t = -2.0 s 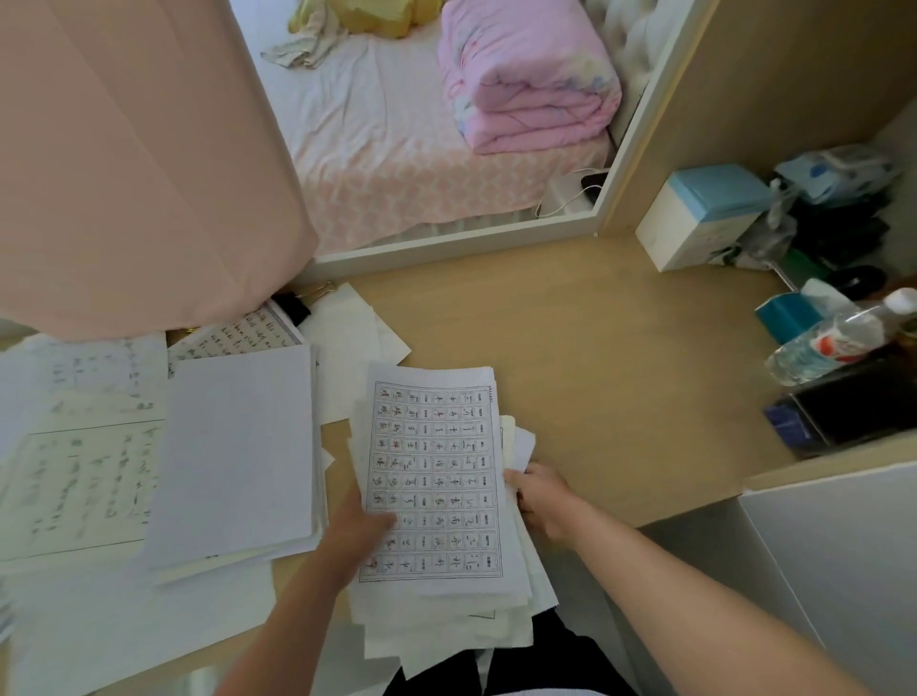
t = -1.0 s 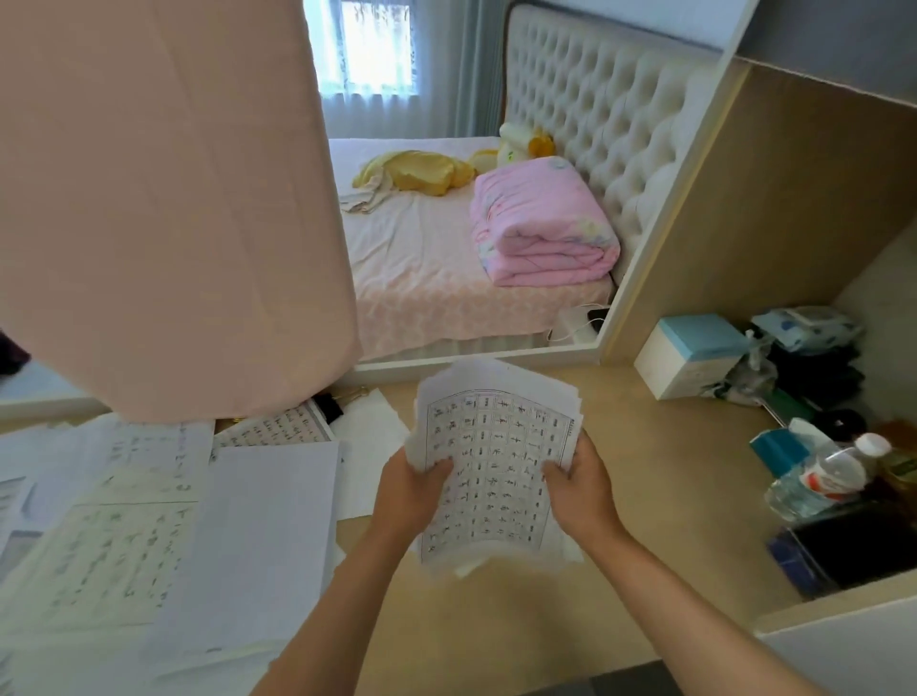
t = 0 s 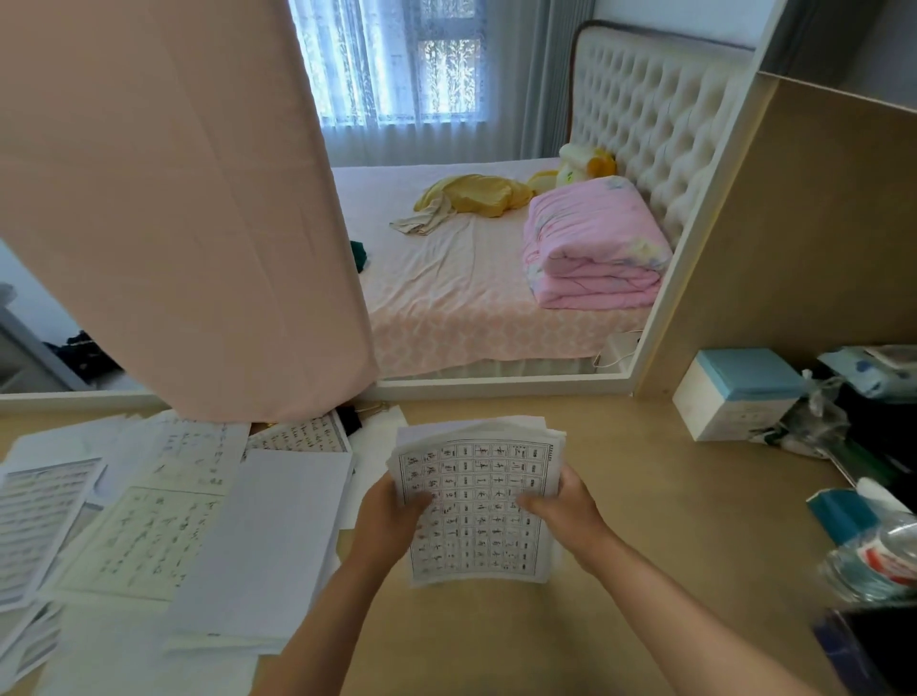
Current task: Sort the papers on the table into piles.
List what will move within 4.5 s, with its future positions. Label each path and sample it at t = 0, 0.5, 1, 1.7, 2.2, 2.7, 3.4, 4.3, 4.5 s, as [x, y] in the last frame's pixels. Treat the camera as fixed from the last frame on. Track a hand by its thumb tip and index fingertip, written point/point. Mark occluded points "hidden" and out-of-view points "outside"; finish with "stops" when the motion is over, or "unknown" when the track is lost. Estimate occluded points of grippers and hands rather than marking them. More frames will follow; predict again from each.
stack of grid calligraphy sheets: [479, 505] [466, 474] [468, 503] [469, 514] [441, 488] [355, 526] [290, 553] [298, 551] [310, 532]
left hand: [431, 495]/[427, 478] [418, 467]/[421, 449] [393, 489]/[369, 467] [389, 470]/[391, 474] [400, 450]/[404, 444] [300, 506]/[305, 487] [235, 527]/[214, 514] [220, 516]/[233, 477] [237, 506]/[244, 468]
right hand: [515, 499]/[526, 467] [505, 437]/[492, 418] [526, 508]/[529, 473] [536, 495]/[533, 483] [505, 456]/[512, 438] [397, 504]/[391, 480] [302, 528]/[325, 529] [309, 532]/[348, 515] [331, 510]/[338, 500]

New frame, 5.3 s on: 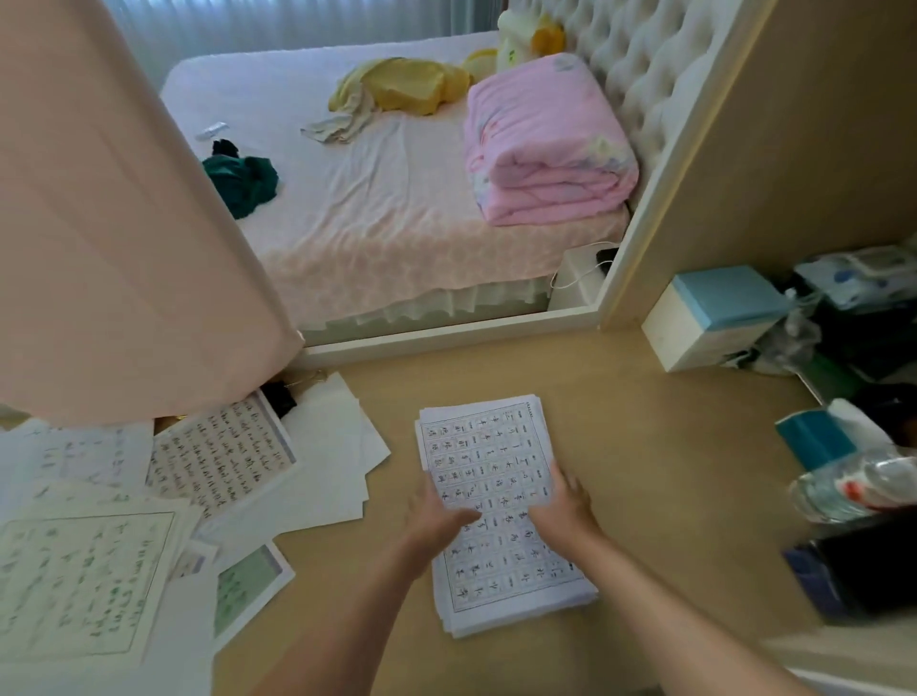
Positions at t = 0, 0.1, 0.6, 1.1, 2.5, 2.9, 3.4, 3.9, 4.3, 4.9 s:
stack of grid calligraphy sheets: [499, 505] [503, 506] [511, 479] stops
bunch of cream bordered sheets: [75, 585] [75, 585] [75, 585] [118, 576] [209, 542] [151, 529] [180, 590] [135, 537] [175, 518] [235, 487]
white sheet with blue handwriting: [89, 456] [89, 456] [89, 456] [89, 456] [110, 453] outside outside [123, 680] [206, 636] [245, 610]
blank off-white sheet: [158, 660] [158, 660] [158, 660] [158, 660] [158, 660] [158, 660] [158, 660] [158, 660] outside outside
purple-bordered handwritten sheet: hidden hidden hidden hidden outside outside outside outside outside [41, 589]
left hand: [481, 515]/[448, 475] [483, 520]/[455, 476] [310, 501]/[314, 483] [33, 581]/outside [31, 490]/[29, 498] outside outside [27, 662]/[35, 619] [41, 653]/[28, 594] outside
right hand: [538, 509]/[555, 460] [538, 505]/[560, 458] [359, 505]/[353, 487] [152, 542]/[161, 505] [203, 514]/[212, 501] [147, 498]/[136, 479] [148, 542]/[155, 525] [144, 584]/[145, 607] [213, 585]/[219, 569] [234, 580]/[263, 559]

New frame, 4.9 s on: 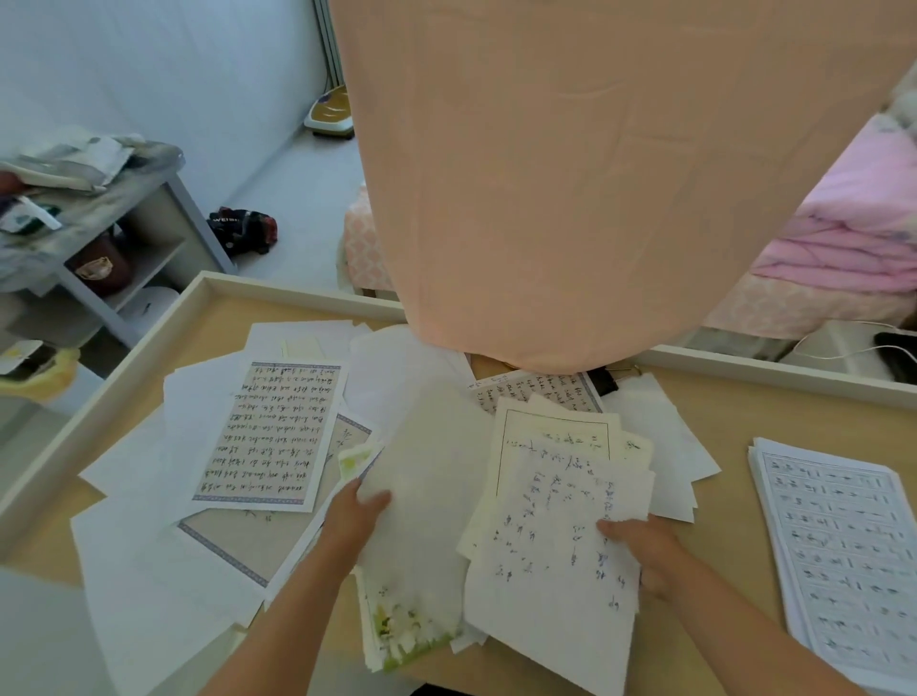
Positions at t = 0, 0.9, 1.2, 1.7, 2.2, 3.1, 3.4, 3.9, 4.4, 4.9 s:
bunch of cream bordered sheets: [552, 445] [339, 443] [345, 437] [412, 407] [512, 425] [470, 427] [515, 422] [571, 417] [556, 414] [600, 411]
white sheet with blue handwriting: [559, 560] [404, 540] [405, 536] [455, 504] [544, 532] [514, 528] [524, 528] [574, 524] [566, 522] [617, 542]
purple-bordered handwritten sheet: [432, 471] [482, 490] [477, 489] [514, 425] hidden hidden hidden hidden hidden hidden
yellow-green floral sheet: [401, 624] [401, 624] [401, 624] [401, 624] [414, 553] [412, 516] [438, 497] [498, 469] [486, 460] [481, 452]
blank white sheet: hidden [389, 310] [389, 310] [389, 310] [389, 310] [389, 310] [389, 310] [421, 380] [444, 333] [640, 299]
left hand: [393, 496]/[383, 490] [350, 539]/[330, 535] [347, 521]/[332, 517] [398, 484]/[384, 468] [406, 496]/[382, 424] [396, 428]/[402, 439] [430, 474]/[435, 452] [430, 424]/[399, 373] [436, 405]/[432, 397] [516, 353]/[515, 346]
right hand: [594, 531]/[605, 522] [521, 501]/[513, 477] [474, 495]/[489, 450] [506, 468]/[508, 456] [561, 485]/[565, 466] [529, 483]/[534, 460] [547, 491]/[551, 468] [618, 493]/[623, 478] [610, 484]/[615, 464] [576, 431]/[583, 382]

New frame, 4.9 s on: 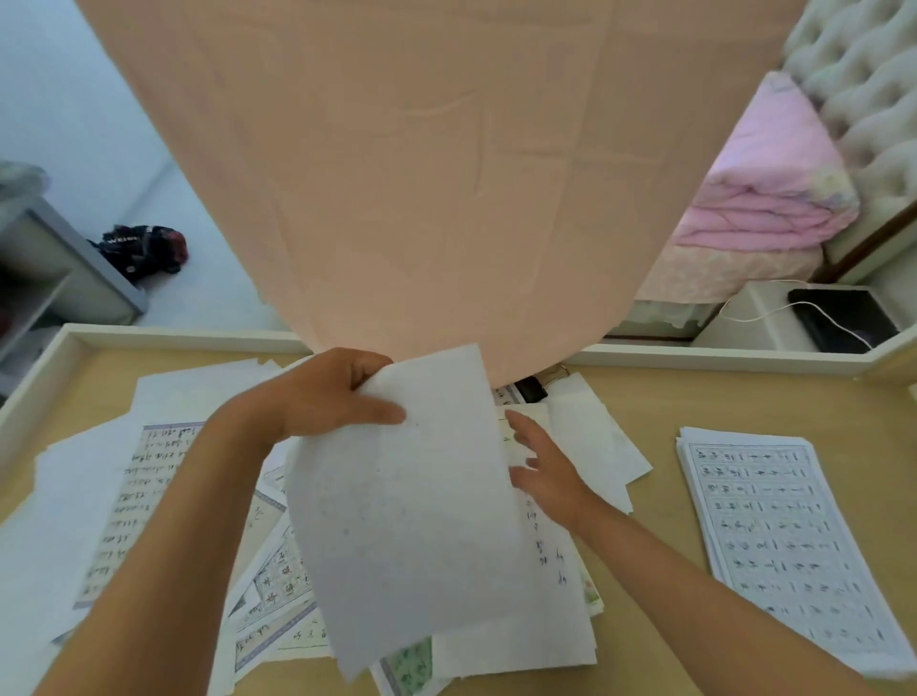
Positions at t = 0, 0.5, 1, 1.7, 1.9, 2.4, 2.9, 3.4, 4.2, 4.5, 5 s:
bunch of cream bordered sheets: [527, 419] [527, 419] [485, 417] [526, 398] [557, 427] [567, 418] [502, 437] [408, 438] [423, 434] stops
yellow-green floral sheet: [413, 477] [410, 471] [407, 465] [456, 424] hidden hidden hidden hidden hidden hidden hidden
blank white sheet: [408, 502] [537, 540] [498, 531] [492, 510] [522, 548] [537, 538] [495, 572] [423, 565] [403, 564] stops
pinkish densely written sheet: [455, 450] [455, 450] [455, 450] [455, 450] [430, 439] [426, 473] hidden hidden hidden hidden hidden
bunch of blank cream sheets: [595, 438] [595, 438] [595, 438] [595, 438] [595, 438] [595, 438] [595, 438] [548, 453] [563, 497] [578, 516] [580, 541]
left hand: [404, 414]/[404, 404] [429, 427]/[410, 388] [454, 518]/[405, 495] [437, 483]/[457, 454] [424, 450]/[415, 406] [428, 474]/[432, 461] [457, 568]/[447, 574] [384, 570]/[342, 549] [549, 531]/[536, 478] [566, 538]/[547, 490] [581, 572]/[554, 513]
right hand: [494, 470]/[498, 412] [517, 494]/[512, 482] [537, 516]/[562, 492] [546, 531]/[556, 523] [582, 552]/[598, 548] [588, 547]/[595, 533] [549, 550]/[543, 523] [571, 504]/[567, 462] [572, 474]/[577, 431] [580, 480]/[582, 467] [592, 513]/[583, 493]

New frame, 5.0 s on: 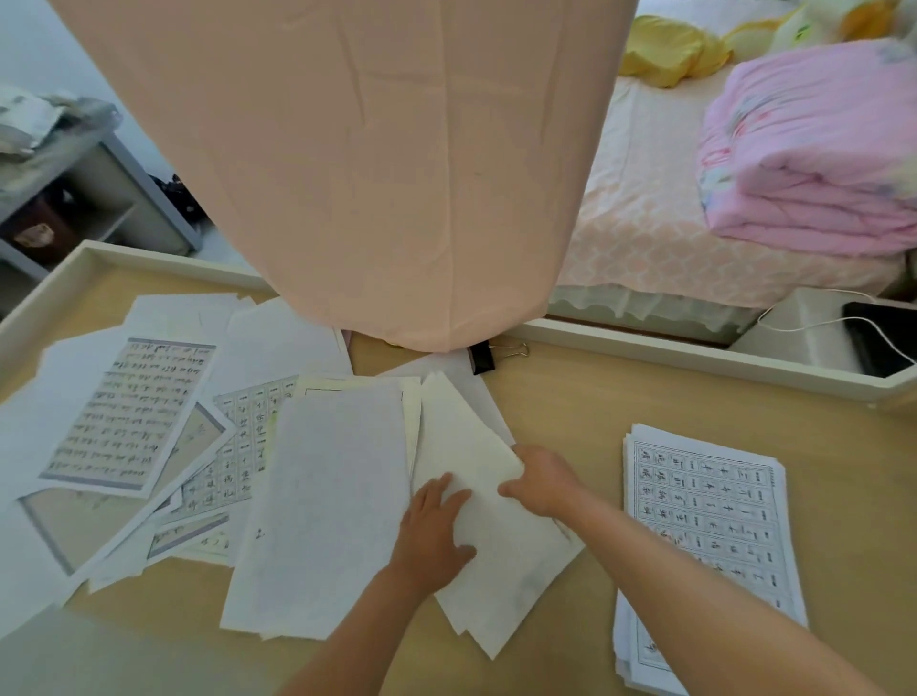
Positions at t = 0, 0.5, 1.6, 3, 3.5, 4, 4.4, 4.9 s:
bunch of cream bordered sheets: [358, 383] [358, 383] [360, 391] [539, 427] [496, 413] [549, 436] [594, 448] [540, 421]
bunch of blank cream sheets: [490, 517] [516, 521] [298, 513] [436, 551] [415, 540] [460, 551] [486, 561] [463, 539]
green calligraphy sheet: [238, 518] [238, 518] [238, 518] [284, 512] hidden hidden hidden hidden
plain white sheet: [466, 380] [466, 380] [466, 380] [466, 380] [466, 380] [422, 407] [457, 453] hidden
black binder clip: [481, 357] [481, 357] [481, 357] [481, 357] [481, 357] [481, 357] [483, 368] [468, 375]
left hand: [475, 544]/[466, 483] [465, 493]/[446, 481] [272, 502]/[268, 495] [359, 455]/[353, 461] [392, 492]/[394, 481] [410, 431]/[414, 408] [446, 456]/[462, 423] [454, 483]/[429, 449]
right hand: [499, 489]/[500, 469] [551, 540]/[554, 520] [371, 508]/[403, 494] [488, 585]/[496, 567] [468, 551]/[485, 531] [519, 557]/[534, 544] [552, 579]/[577, 562] [528, 541]/[538, 528]

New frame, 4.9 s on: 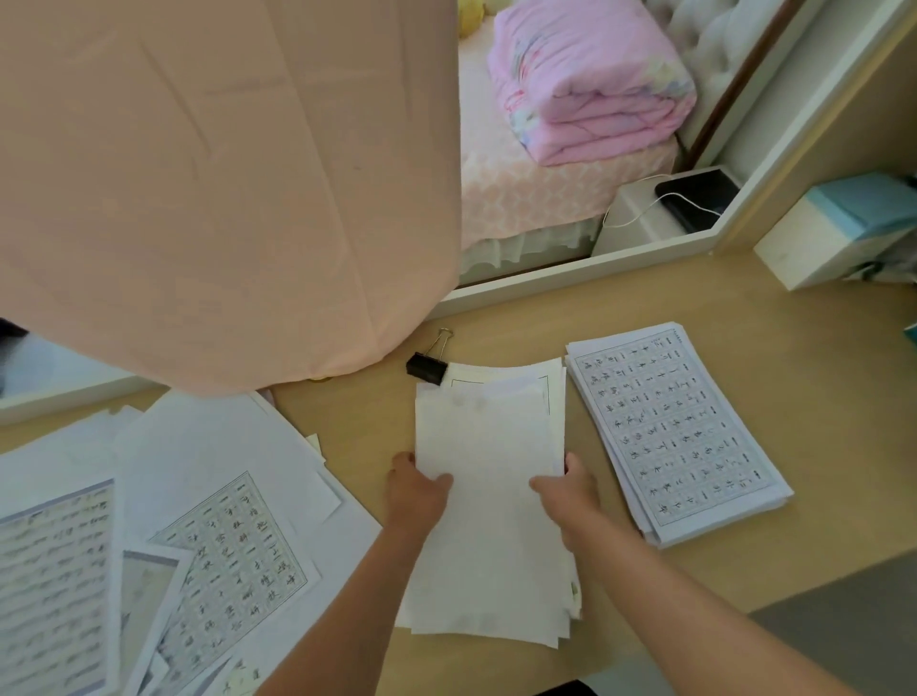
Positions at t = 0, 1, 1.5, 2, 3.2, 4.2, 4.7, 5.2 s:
bunch of cream bordered sheets: [494, 380] [486, 408] [454, 500] [468, 487] [463, 456] [454, 482] stops
bunch of blank cream sheets: [487, 514] [492, 472] [456, 523] [468, 505] [464, 474] [457, 498] [456, 495] [454, 490]
left hand: [450, 473]/[410, 456] [453, 468]/[391, 422] [344, 437]/[330, 447] [403, 456]/[353, 435] [434, 426]/[436, 419] [321, 472]/[303, 469] [325, 453]/[307, 452] [335, 472]/[329, 473]
right hand: [537, 485]/[539, 469] [538, 453]/[559, 413] [519, 461]/[533, 418] [531, 471]/[513, 430] [509, 417]/[513, 416] [529, 455]/[538, 419] [529, 450]/[539, 428] [532, 447]/[532, 424]

